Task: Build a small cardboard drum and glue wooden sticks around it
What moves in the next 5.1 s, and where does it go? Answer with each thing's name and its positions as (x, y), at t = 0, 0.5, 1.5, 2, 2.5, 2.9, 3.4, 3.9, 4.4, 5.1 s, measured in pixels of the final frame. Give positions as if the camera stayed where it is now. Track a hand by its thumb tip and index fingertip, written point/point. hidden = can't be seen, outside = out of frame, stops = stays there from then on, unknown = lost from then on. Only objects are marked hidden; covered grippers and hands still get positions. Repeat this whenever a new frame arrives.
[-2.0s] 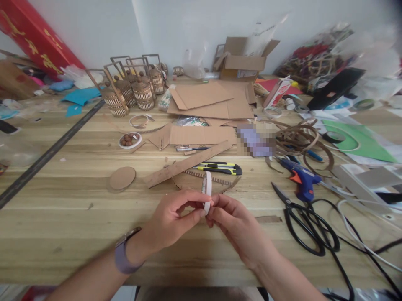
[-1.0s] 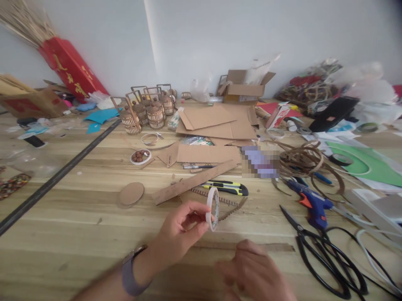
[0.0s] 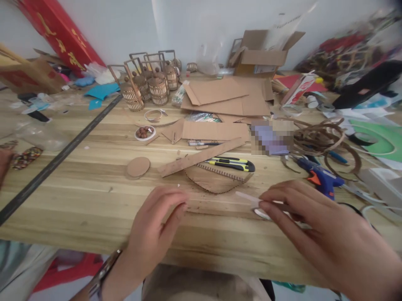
white double-sided tape roll: (280, 218) (236, 232) (225, 230) (225, 230) (226, 228) (226, 228) (227, 228) (232, 229) (262, 226) (263, 234)
narrow cardboard strip: (229, 214) (218, 220) (207, 215) (207, 215) (208, 213) (207, 214) (208, 216) (212, 214) (224, 212) (222, 214)
left hand: (185, 207)/(193, 202) (186, 228)/(189, 215) (183, 230)/(188, 221) (187, 230)/(187, 211) (187, 229)/(187, 212) (187, 229)/(187, 212) (188, 217)/(195, 220) (187, 217)/(194, 220) (187, 213)/(198, 216) (189, 216)/(201, 214)
right hand: (263, 206)/(258, 210) (212, 211)/(219, 222) (199, 207)/(205, 218) (200, 207)/(206, 217) (200, 207)/(205, 216) (200, 206)/(205, 214) (201, 204)/(207, 215) (209, 207)/(215, 223) (232, 210)/(237, 217) (234, 213)/(241, 222)

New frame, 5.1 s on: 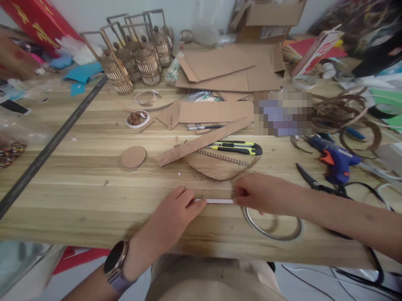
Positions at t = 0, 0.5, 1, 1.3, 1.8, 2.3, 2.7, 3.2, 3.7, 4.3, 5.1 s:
white double-sided tape roll: (273, 221) (266, 213) (248, 219) (258, 222) (298, 212) (305, 216) (303, 216) (304, 217) (305, 219) (303, 221) (294, 225)
narrow cardboard strip: (227, 201) (222, 200) (216, 204) (219, 204) (225, 203) (226, 202) (225, 202) (225, 203) (220, 205) (221, 205) (200, 205)
left hand: (192, 206)/(205, 202) (189, 208)/(197, 204) (203, 210)/(209, 213) (203, 210)/(208, 215) (201, 209)/(211, 212) (201, 208)/(215, 205) (199, 209)/(215, 204) (198, 211)/(213, 205) (271, 252)/(260, 204) (211, 244)/(207, 208) (231, 207)/(234, 214)
right hand: (240, 200)/(248, 209) (234, 196)/(237, 203) (221, 197)/(228, 210) (230, 207)/(225, 211) (261, 201)/(267, 206) (259, 197)/(269, 201) (259, 196)/(267, 200) (260, 196)/(266, 201) (262, 195)/(267, 201) (259, 197)/(262, 201) (259, 202)/(269, 214)

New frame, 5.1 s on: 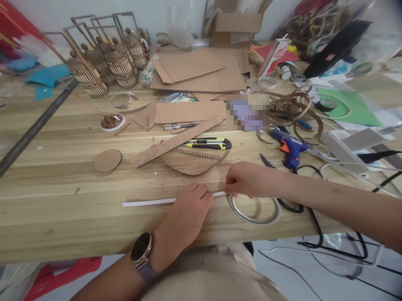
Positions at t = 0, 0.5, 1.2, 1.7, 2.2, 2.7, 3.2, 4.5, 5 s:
white double-sided tape roll: (254, 207) (266, 208) (267, 211) (264, 209) (262, 208) (261, 206) (260, 201) (253, 189) (253, 189)
narrow cardboard strip: (177, 201) (177, 201) (179, 200) (183, 203) (188, 206) (183, 200) (178, 202) (167, 206) (179, 200)
round cardboard disc: (107, 161) (107, 161) (107, 161) (107, 161) (111, 157) (145, 182) (213, 217) (191, 192) (193, 192)
left hand: (205, 199)/(208, 205) (206, 201)/(212, 200) (204, 205)/(211, 196) (125, 175)/(128, 170) (114, 164)/(100, 153) (127, 179)/(125, 174) (204, 203)/(209, 208) (144, 212)/(143, 210) (167, 197)/(170, 194)
right hand: (228, 191)/(236, 200) (236, 190)/(242, 197) (237, 189)/(239, 196) unknown

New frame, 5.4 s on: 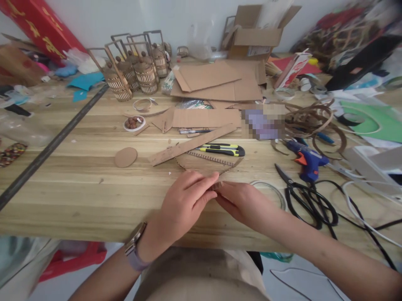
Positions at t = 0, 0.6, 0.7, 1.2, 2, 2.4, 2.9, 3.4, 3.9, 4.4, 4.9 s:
white double-sided tape roll: (267, 197) (267, 197) (267, 197) (268, 204) (248, 206) (248, 206) (248, 205) (246, 176) (239, 179) (236, 180) (242, 175)
narrow cardboard strip: (214, 191) (221, 193) (223, 194) (221, 194) (213, 193) (168, 203) (160, 208) (150, 267) (169, 259) (174, 258) (170, 256)
round cardboard disc: (215, 186) (220, 190) (219, 191) (210, 190) (193, 185) (184, 183) stops
left hand: (213, 190)/(220, 177) (214, 192)/(220, 192) (214, 194)/(221, 191) (212, 194)/(218, 194) (207, 184)/(206, 185) (227, 194)/(225, 202) (213, 188)/(217, 195) (220, 198)/(222, 212) (207, 179)/(210, 198) (204, 180)/(209, 196) (209, 183)/(211, 191)
right hand: (216, 194)/(216, 200) (216, 194)/(220, 202) (217, 195)/(219, 202) (240, 190)/(238, 190) (226, 189)/(224, 189) (231, 195)/(227, 199) (234, 188)/(239, 200) (237, 188)/(238, 192) (226, 197)/(226, 202) (224, 200)/(221, 202) (228, 193)/(225, 196)

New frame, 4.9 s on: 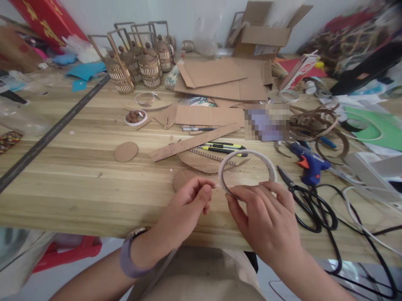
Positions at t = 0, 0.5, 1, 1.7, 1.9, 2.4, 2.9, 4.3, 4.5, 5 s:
white double-sided tape roll: (248, 176) (253, 176) (254, 175) (251, 181) (251, 182) (250, 187) (245, 195) (277, 199) (272, 198) (259, 190)
narrow cardboard strip: (171, 254) (182, 249) (181, 248) (181, 245) (182, 244) (188, 246) (188, 246) (164, 246) (162, 244) (163, 239)
left hand: (213, 182)/(214, 190) (219, 190)/(219, 192) (211, 194)/(211, 200) (206, 191)/(207, 197) (206, 191)/(209, 197) (207, 181)/(212, 187) (203, 177)/(205, 182) (236, 202)/(223, 212) (235, 200)/(226, 212) (226, 195)/(221, 205)
right hand: (232, 193)/(229, 196) (230, 187)/(237, 196) (226, 189)/(236, 196) (226, 194)/(232, 205) (227, 196)/(232, 206) (228, 202)/(229, 208) (230, 216)/(226, 221) (262, 199)/(266, 200) (246, 198)/(243, 191) (238, 189)/(237, 187)

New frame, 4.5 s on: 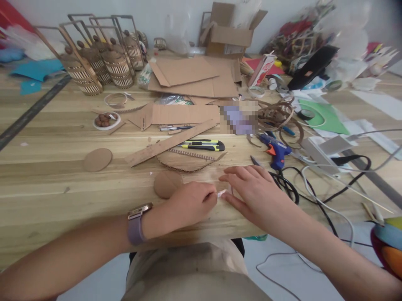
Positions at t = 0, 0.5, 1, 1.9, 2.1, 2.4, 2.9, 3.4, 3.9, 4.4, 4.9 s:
white double-sided tape roll: (246, 186) (235, 180) (236, 183) (233, 180) (231, 181) (228, 183) (233, 187) (229, 192) (228, 194) (228, 197) (229, 200)
narrow cardboard strip: (143, 253) (146, 246) (163, 236) (168, 239) (169, 237) (169, 236) (153, 234) (154, 221) (155, 209) (155, 199) (164, 202)
left hand: (214, 194)/(206, 206) (206, 189)/(203, 200) (217, 187)/(211, 196) (207, 178)/(208, 190) (207, 177)/(206, 189) (207, 179)/(208, 186) (210, 194)/(211, 190) (210, 190)/(207, 197) (200, 189)/(201, 192) (140, 214)/(138, 214) (123, 228)/(143, 225)
right hand: (225, 189)/(221, 184) (218, 182)/(217, 180) (221, 183)/(231, 192) (220, 192)/(224, 206) (219, 194)/(224, 207) (220, 198)/(224, 207) (221, 199)/(227, 211) (217, 201)/(223, 206) (212, 204)/(221, 205) (187, 184)/(188, 181) (173, 184)/(164, 174)

